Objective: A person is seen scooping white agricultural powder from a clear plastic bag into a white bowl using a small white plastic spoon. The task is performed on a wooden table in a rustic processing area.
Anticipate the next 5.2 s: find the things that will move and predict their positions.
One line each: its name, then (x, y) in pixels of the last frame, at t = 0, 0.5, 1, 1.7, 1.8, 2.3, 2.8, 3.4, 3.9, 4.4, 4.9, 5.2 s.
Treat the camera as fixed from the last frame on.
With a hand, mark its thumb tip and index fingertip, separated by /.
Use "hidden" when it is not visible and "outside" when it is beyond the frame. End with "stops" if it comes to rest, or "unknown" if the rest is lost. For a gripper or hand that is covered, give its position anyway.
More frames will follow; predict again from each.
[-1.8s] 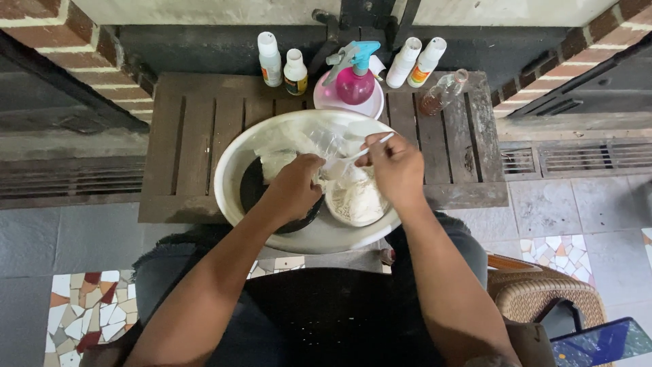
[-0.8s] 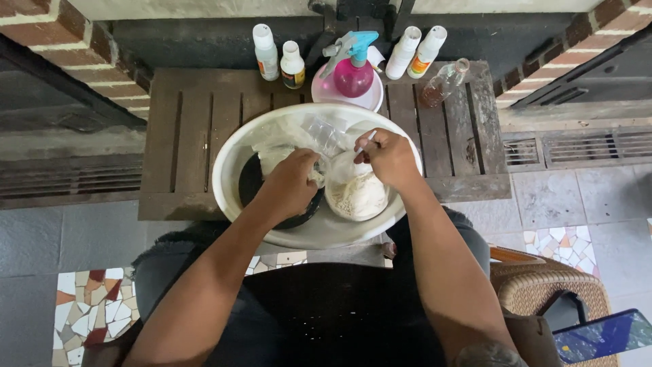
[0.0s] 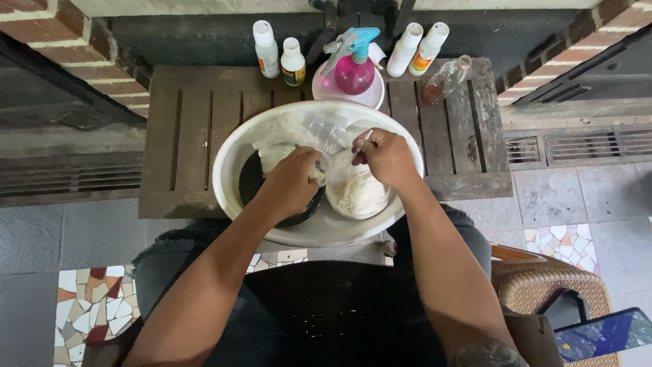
white plastic spoon: (358, 151) (360, 149) (368, 148) (372, 149) (375, 148) (385, 147) stops
small clear plastic bag: (323, 167) (323, 166) (324, 168) (315, 162) (314, 163) (313, 164) (321, 149) (330, 157) (329, 158) (288, 146) (284, 166) (285, 167)
left hand: (313, 181)/(319, 157) (313, 181)/(319, 155) (315, 180)/(320, 157) (298, 167)/(319, 145) (297, 169)/(317, 147) (295, 164)/(321, 145) (301, 142)/(308, 131) (321, 158)/(325, 153) (319, 154)/(321, 142) (265, 145)/(276, 138) (258, 165)/(266, 163) (265, 167)/(272, 164)
right hand: (357, 142)/(352, 148) (363, 137)/(356, 143) (389, 125)/(380, 130) (384, 143)/(382, 141) (387, 147)/(394, 139) (338, 171)/(320, 154) (350, 158)/(342, 155) (351, 154)/(343, 151) (346, 154)/(341, 153) (343, 154)/(338, 125) (343, 154)/(336, 135) (344, 155)/(335, 137)

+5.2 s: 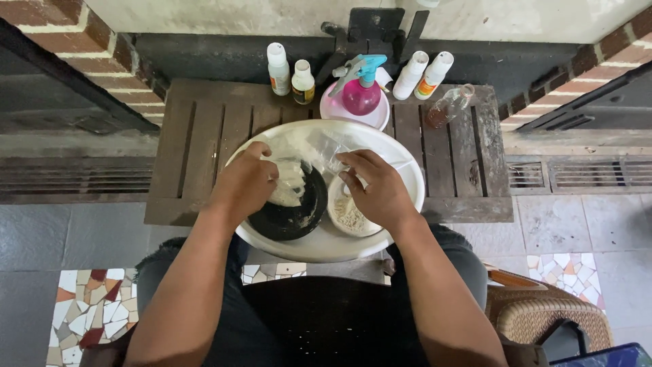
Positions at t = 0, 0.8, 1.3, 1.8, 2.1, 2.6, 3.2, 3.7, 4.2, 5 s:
small clear plastic bag: (288, 181) (290, 183) (289, 185) (289, 183) (293, 186) (295, 195) (285, 181) (283, 178) (266, 173) (266, 173)
left hand: (270, 181)/(276, 178) (275, 188)/(275, 185) (272, 181)/(275, 178) (275, 183)/(272, 187) (279, 176)/(280, 180) (285, 191)/(280, 182) (270, 173)/(270, 172) (265, 171)/(259, 171) (297, 206)/(297, 158) (306, 155)/(310, 153)
right hand: (346, 174)/(338, 157) (341, 177)/(335, 164) (341, 176)/(335, 166) (340, 176)/(333, 166) (340, 176)/(333, 166) (340, 175)/(333, 167) (345, 174)/(338, 165) (371, 153)/(367, 144) stops

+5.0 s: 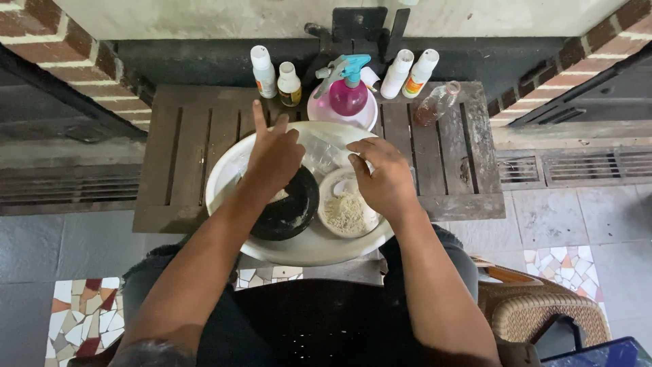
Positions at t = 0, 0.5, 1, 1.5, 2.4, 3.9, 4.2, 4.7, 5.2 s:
small clear plastic bag: (309, 149) (294, 155) (306, 171) (321, 188) (311, 179) (295, 161) (303, 163) (293, 160) (292, 161)
left hand: (293, 157)/(296, 155) (281, 144)/(290, 138) (287, 175)/(300, 170) (309, 225)/(301, 218) (304, 177)/(293, 175) (302, 176)/(280, 155) (304, 190)/(294, 165) (289, 175)/(281, 168) (288, 176)/(279, 163)
right hand: (354, 153)/(348, 146) (337, 167)/(335, 153) (322, 174)/(324, 166) (334, 169)/(336, 163) (320, 180)/(322, 173) (319, 189)/(307, 160) (322, 190)/(306, 172) (309, 202)/(295, 184) (301, 217)/(277, 173)

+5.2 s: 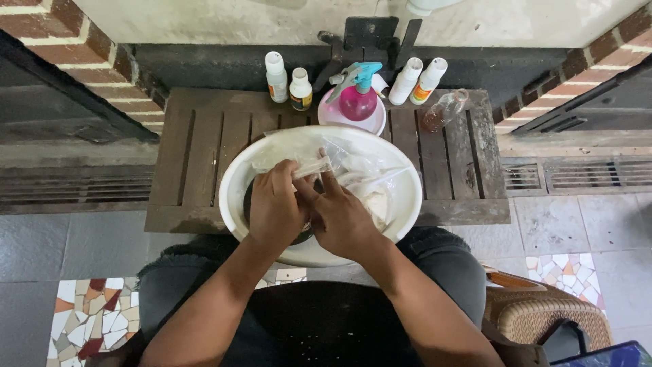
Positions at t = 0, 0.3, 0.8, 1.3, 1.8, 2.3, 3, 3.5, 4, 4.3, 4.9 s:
small clear plastic bag: (308, 163) (303, 159) (313, 170) (325, 174) (324, 170) (326, 189) (325, 192) (320, 193) stops
left hand: (303, 178)/(296, 165) (292, 174)/(289, 164) (295, 181)/(290, 195) (316, 181)/(315, 174) (309, 174)/(309, 177) (329, 197)/(312, 195) (304, 193)/(301, 203) (301, 195)/(296, 198) (301, 195)/(302, 206) (310, 189)/(303, 188) (294, 184)/(292, 182)
right hand: (314, 219)/(292, 175) (311, 220)/(292, 175) (315, 195)/(339, 161) (346, 180)/(349, 169) (339, 178)/(338, 168) (346, 187)/(342, 186) (340, 181)/(351, 195) (342, 180)/(349, 186) (345, 177)/(349, 184) (339, 186)/(341, 189) (336, 186)/(338, 193)

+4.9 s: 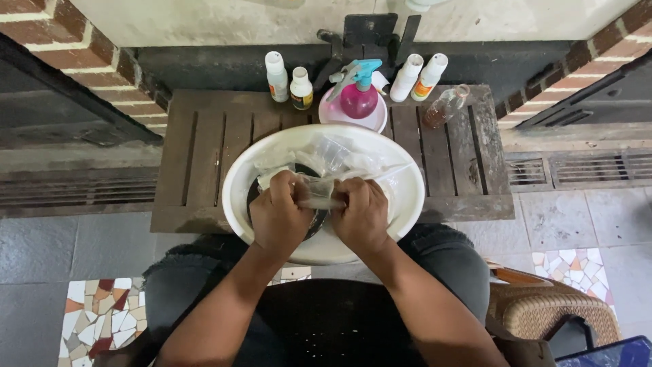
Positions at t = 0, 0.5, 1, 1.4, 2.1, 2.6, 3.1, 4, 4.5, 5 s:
small clear plastic bag: (320, 193) (328, 188) (326, 186) (330, 185) (313, 182) (318, 180) (320, 177) stops
left hand: (295, 182)/(293, 180) (323, 198)/(316, 181) (320, 191)/(314, 191) (322, 192)/(319, 188) (299, 175)/(301, 177) (309, 184)/(320, 180) (300, 185)/(315, 181) (305, 185)/(309, 195) stops
right hand: (337, 184)/(340, 191) (349, 177)/(353, 177) (340, 185)/(351, 171) (341, 187)/(349, 165) (322, 204)/(322, 190) (327, 201)/(327, 194) (329, 192)/(328, 186) (396, 178)/(387, 170) (394, 174)/(396, 176) (385, 166)/(385, 146)

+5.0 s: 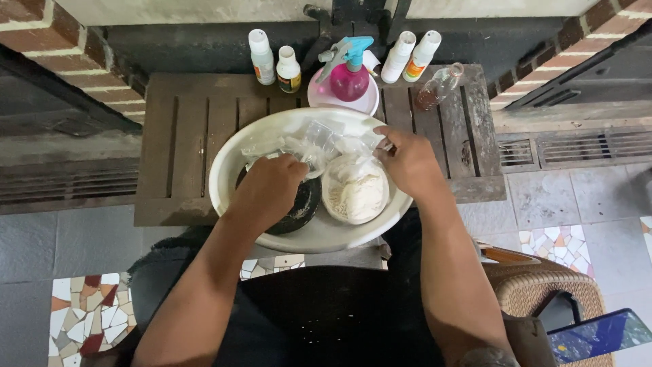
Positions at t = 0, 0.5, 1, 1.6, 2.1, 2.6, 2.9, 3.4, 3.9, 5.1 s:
white plastic spoon: (371, 155) (365, 153) (357, 153) (356, 154) (365, 148) (383, 145) (375, 146) (338, 160) (353, 153) (370, 155)
small clear plastic bag: (312, 161) (316, 164) (315, 169) (316, 171) (316, 172) (324, 172) (329, 171) (325, 172) (330, 166) (317, 164)
left hand: (295, 172)/(299, 180) (294, 176)/(301, 183) (296, 176)/(303, 183) (296, 177)/(304, 186) (298, 179)/(301, 187) (308, 183)/(302, 196) (314, 188)/(311, 196) (315, 187)/(307, 196) (311, 187)/(314, 188) (302, 177)/(298, 187)
right hand: (378, 150)/(378, 129) (364, 137)/(362, 137) (356, 142)/(356, 139) (355, 143)/(355, 140) (372, 134)/(371, 130) (413, 122)/(409, 118) (402, 124)/(400, 121) (329, 161)/(328, 152) (353, 145)/(358, 137) (376, 133)/(376, 135)

